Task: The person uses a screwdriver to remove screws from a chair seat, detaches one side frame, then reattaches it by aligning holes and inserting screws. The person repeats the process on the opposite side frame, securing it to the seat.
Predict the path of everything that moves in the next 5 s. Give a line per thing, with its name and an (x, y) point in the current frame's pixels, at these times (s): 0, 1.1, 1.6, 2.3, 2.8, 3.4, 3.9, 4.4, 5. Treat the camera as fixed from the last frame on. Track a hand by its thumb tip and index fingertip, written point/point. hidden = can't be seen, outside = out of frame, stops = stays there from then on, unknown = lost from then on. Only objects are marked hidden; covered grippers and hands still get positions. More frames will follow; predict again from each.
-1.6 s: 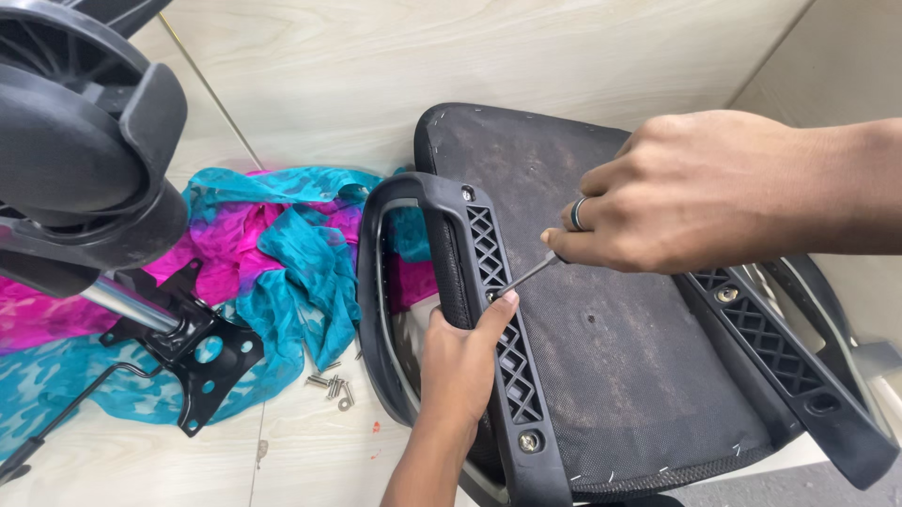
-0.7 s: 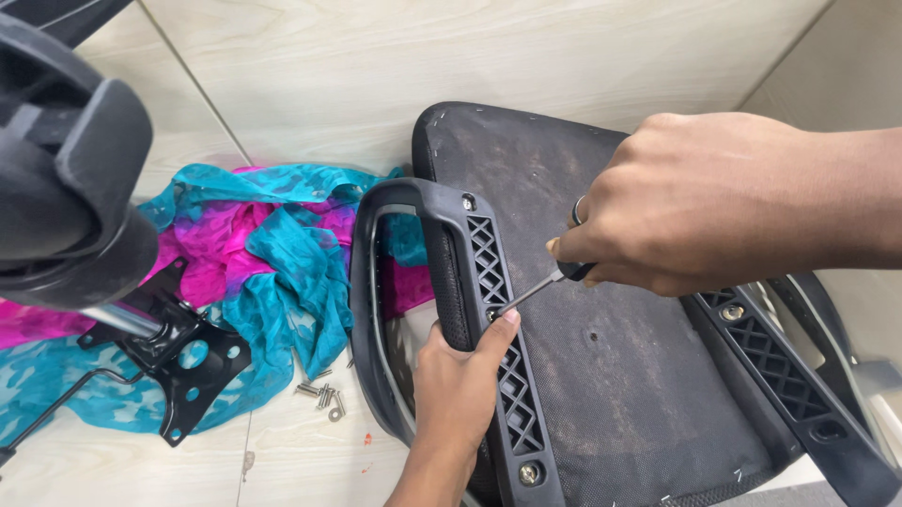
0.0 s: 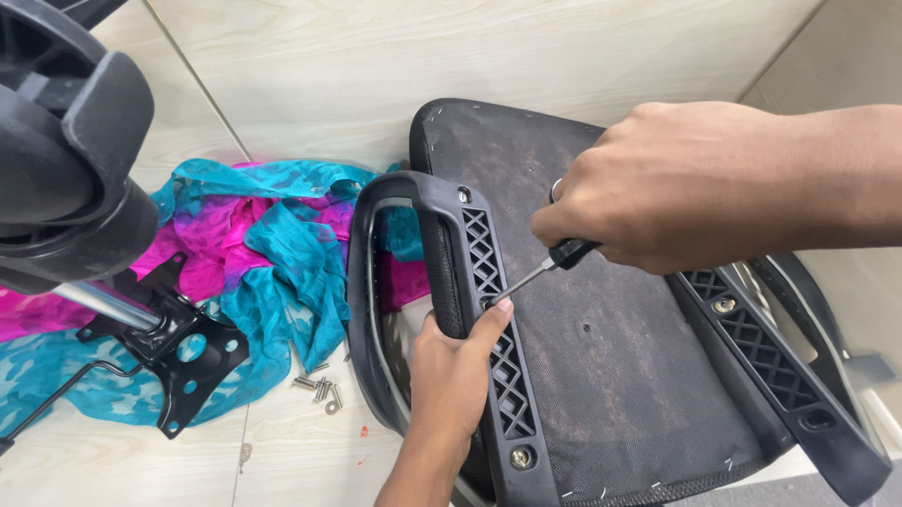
black-handled screwdriver: (555, 259) (562, 257) (537, 273) (545, 248) (545, 262) (538, 261) (546, 268) (549, 251) (544, 252)
left hand: (505, 299)/(488, 323) (509, 303)/(481, 321) (506, 313)/(477, 289) (509, 301)/(488, 309) (506, 319)/(494, 311) (504, 312)/(495, 312) (503, 315)/(495, 317) (502, 313)/(502, 328) (499, 309)/(490, 326)
right hand: (596, 220)/(586, 226) (579, 280)/(608, 247) (562, 263)/(615, 247) (615, 245)/(602, 197) (599, 273)/(550, 227) (574, 256)/(600, 243) (574, 262)/(531, 210) (613, 222)/(553, 209) (583, 254)/(575, 209)

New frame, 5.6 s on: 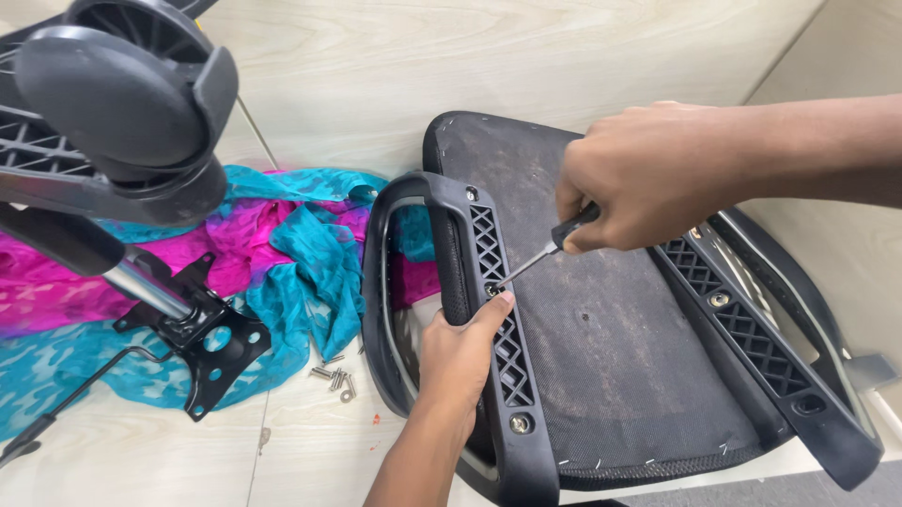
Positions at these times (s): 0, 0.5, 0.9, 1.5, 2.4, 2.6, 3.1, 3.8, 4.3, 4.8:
black-handled screwdriver: (555, 244) (548, 241) (543, 245) (540, 248) (541, 254) (538, 253) (533, 254) (532, 248) (542, 243) (543, 240)
left hand: (506, 298)/(496, 315) (506, 309)/(506, 322) (504, 312)/(480, 297) (499, 314)/(486, 303) (499, 319)/(478, 300) (502, 318)/(481, 303) (505, 316)/(481, 298) (501, 315)/(479, 305) (506, 313)/(469, 298) (500, 307)/(449, 256)
right hand: (585, 241)/(594, 229) (611, 201)/(547, 205) (587, 233)/(538, 216) (559, 256)/(543, 233) (593, 224)/(539, 230) (581, 229)/(534, 228) (558, 231)/(537, 225) (561, 261)/(555, 227) (557, 250)/(559, 221) (591, 221)/(571, 212)

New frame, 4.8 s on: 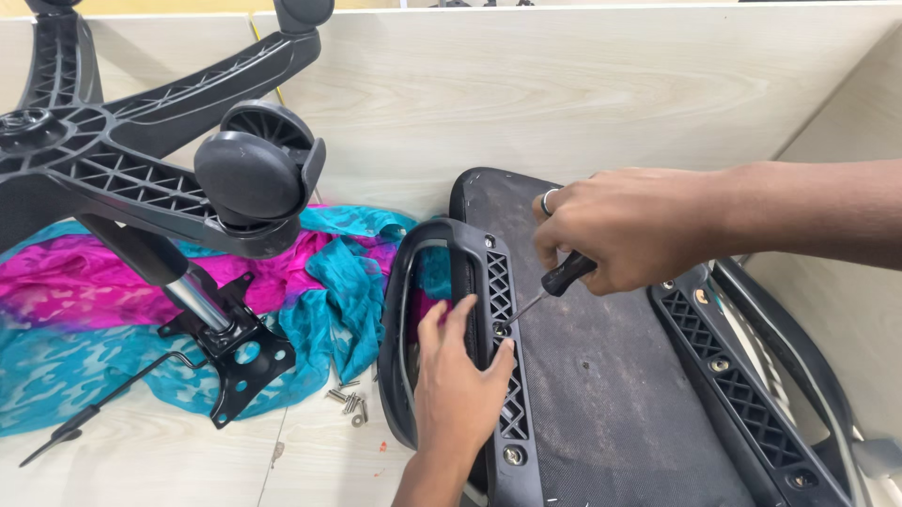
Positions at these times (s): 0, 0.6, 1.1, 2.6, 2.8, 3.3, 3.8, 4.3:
left hand: (508, 346)/(465, 294) (519, 329)/(510, 321) (512, 341)/(503, 339) (515, 337)/(496, 330) (515, 338)/(494, 335) (515, 333)/(479, 348) (519, 343)/(502, 345) (516, 334)/(495, 347)
right hand: (594, 276)/(577, 266) (607, 292)/(581, 256) (596, 298)/(549, 274) (572, 299)/(587, 300) (572, 297)/(593, 298) (590, 297)/(599, 271) (588, 310)/(554, 281) (565, 309)/(560, 285)

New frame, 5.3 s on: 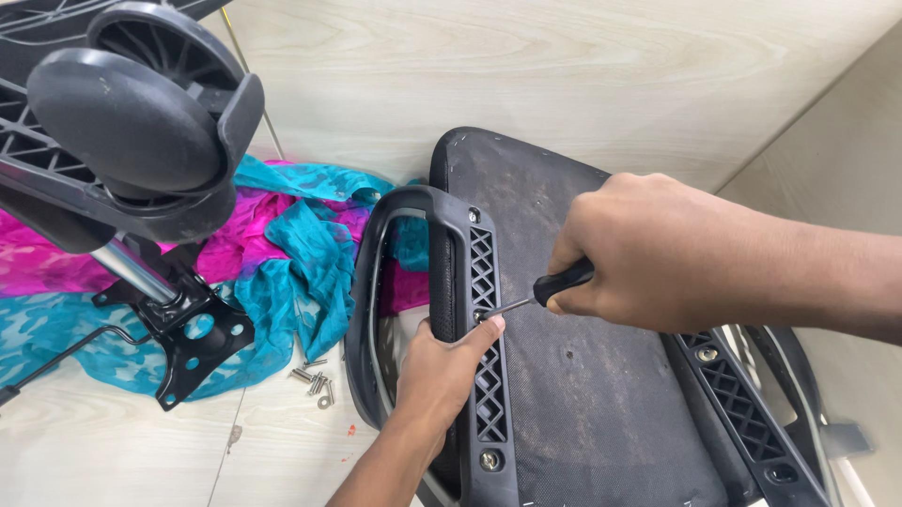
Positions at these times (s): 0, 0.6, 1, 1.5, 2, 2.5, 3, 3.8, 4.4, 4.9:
black-handled screwdriver: (538, 294) (548, 299) (571, 314) (626, 403) (608, 438) (605, 437) (576, 454) (572, 493) (573, 462) (541, 469)
left hand: (499, 322)/(468, 334) (497, 324)/(464, 331) (476, 331)/(459, 343) (525, 493)/(420, 362) (492, 457)/(435, 361) (475, 407)/(453, 378) (501, 372)/(418, 387) (496, 379)/(459, 395) (495, 380)/(451, 385) (498, 399)/(476, 401)
right hand: (563, 301)/(575, 288) (560, 302)/(586, 302) (601, 333)/(594, 307) (660, 440)/(643, 390) (649, 478)/(630, 418) (653, 476)/(635, 418) (653, 492)/(599, 411) (605, 502)/(636, 480) (612, 496)/(615, 429) (622, 452)/(565, 424)

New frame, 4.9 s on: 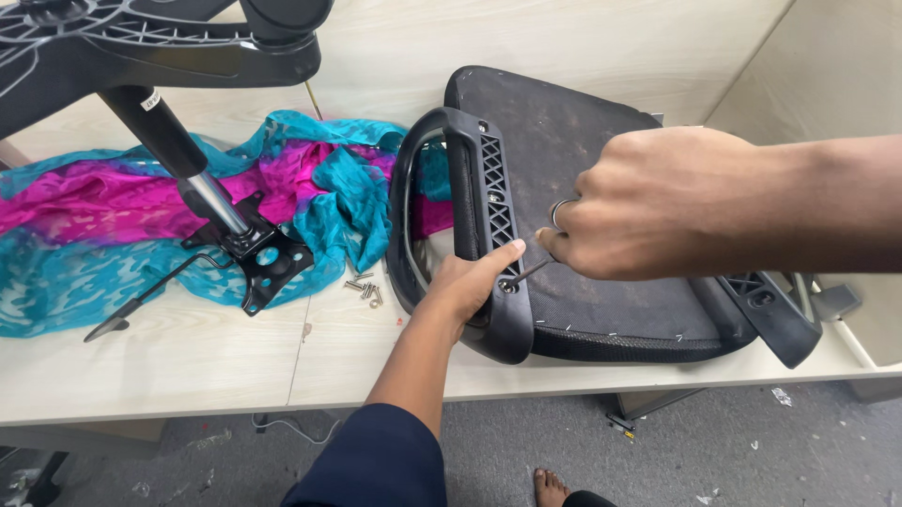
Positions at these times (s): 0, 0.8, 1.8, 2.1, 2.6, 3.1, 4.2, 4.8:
black-handled screwdriver: (551, 258) (571, 256) (568, 256) (561, 251) (563, 251) (553, 247) (562, 240) (568, 242)
left hand: (520, 245)/(506, 270) (521, 249)/(497, 271) (523, 247)/(495, 273) (526, 248)/(493, 274) (525, 244)/(497, 268) (521, 241)/(484, 276) (525, 241)/(482, 265) (517, 233)/(470, 267)
right hand: (605, 229)/(564, 224) (614, 248)/(605, 219) (589, 278)/(597, 247) (579, 266)/(616, 252) (625, 226)/(578, 219) (594, 248)/(629, 220) (610, 211)/(581, 209) (616, 221)/(574, 208)

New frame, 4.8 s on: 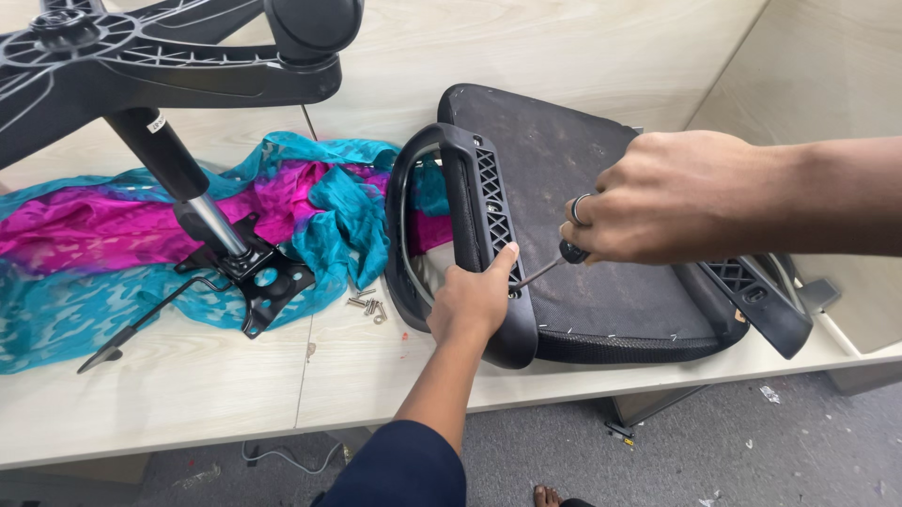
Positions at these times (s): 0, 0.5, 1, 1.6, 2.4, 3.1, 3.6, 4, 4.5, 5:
black-handled screwdriver: (565, 255) (563, 256) (555, 257) (575, 255) (582, 153) (534, 123) (532, 123) (530, 119) (509, 114) (512, 109)
black plastic armrest side frame: (495, 208) (493, 210) (491, 208) (490, 211) (484, 236) (487, 241) stops
left hand: (514, 247)/(467, 282) (513, 250)/(470, 288) (510, 246)/(469, 287) (506, 251)/(467, 283) (490, 176)/(481, 212) (491, 163)/(476, 188) (490, 160)/(484, 183) (492, 159)/(485, 185) (491, 161)/(478, 187) (494, 160)/(470, 191)
right hand: (610, 234)/(570, 222) (585, 268)/(626, 243) (570, 268)/(604, 249) (595, 269)/(635, 260) (598, 154)/(599, 146) (551, 125)/(545, 119) (550, 120)/(543, 114) (548, 121)/(542, 111) (530, 119)/(522, 93) (525, 108)/(552, 96)

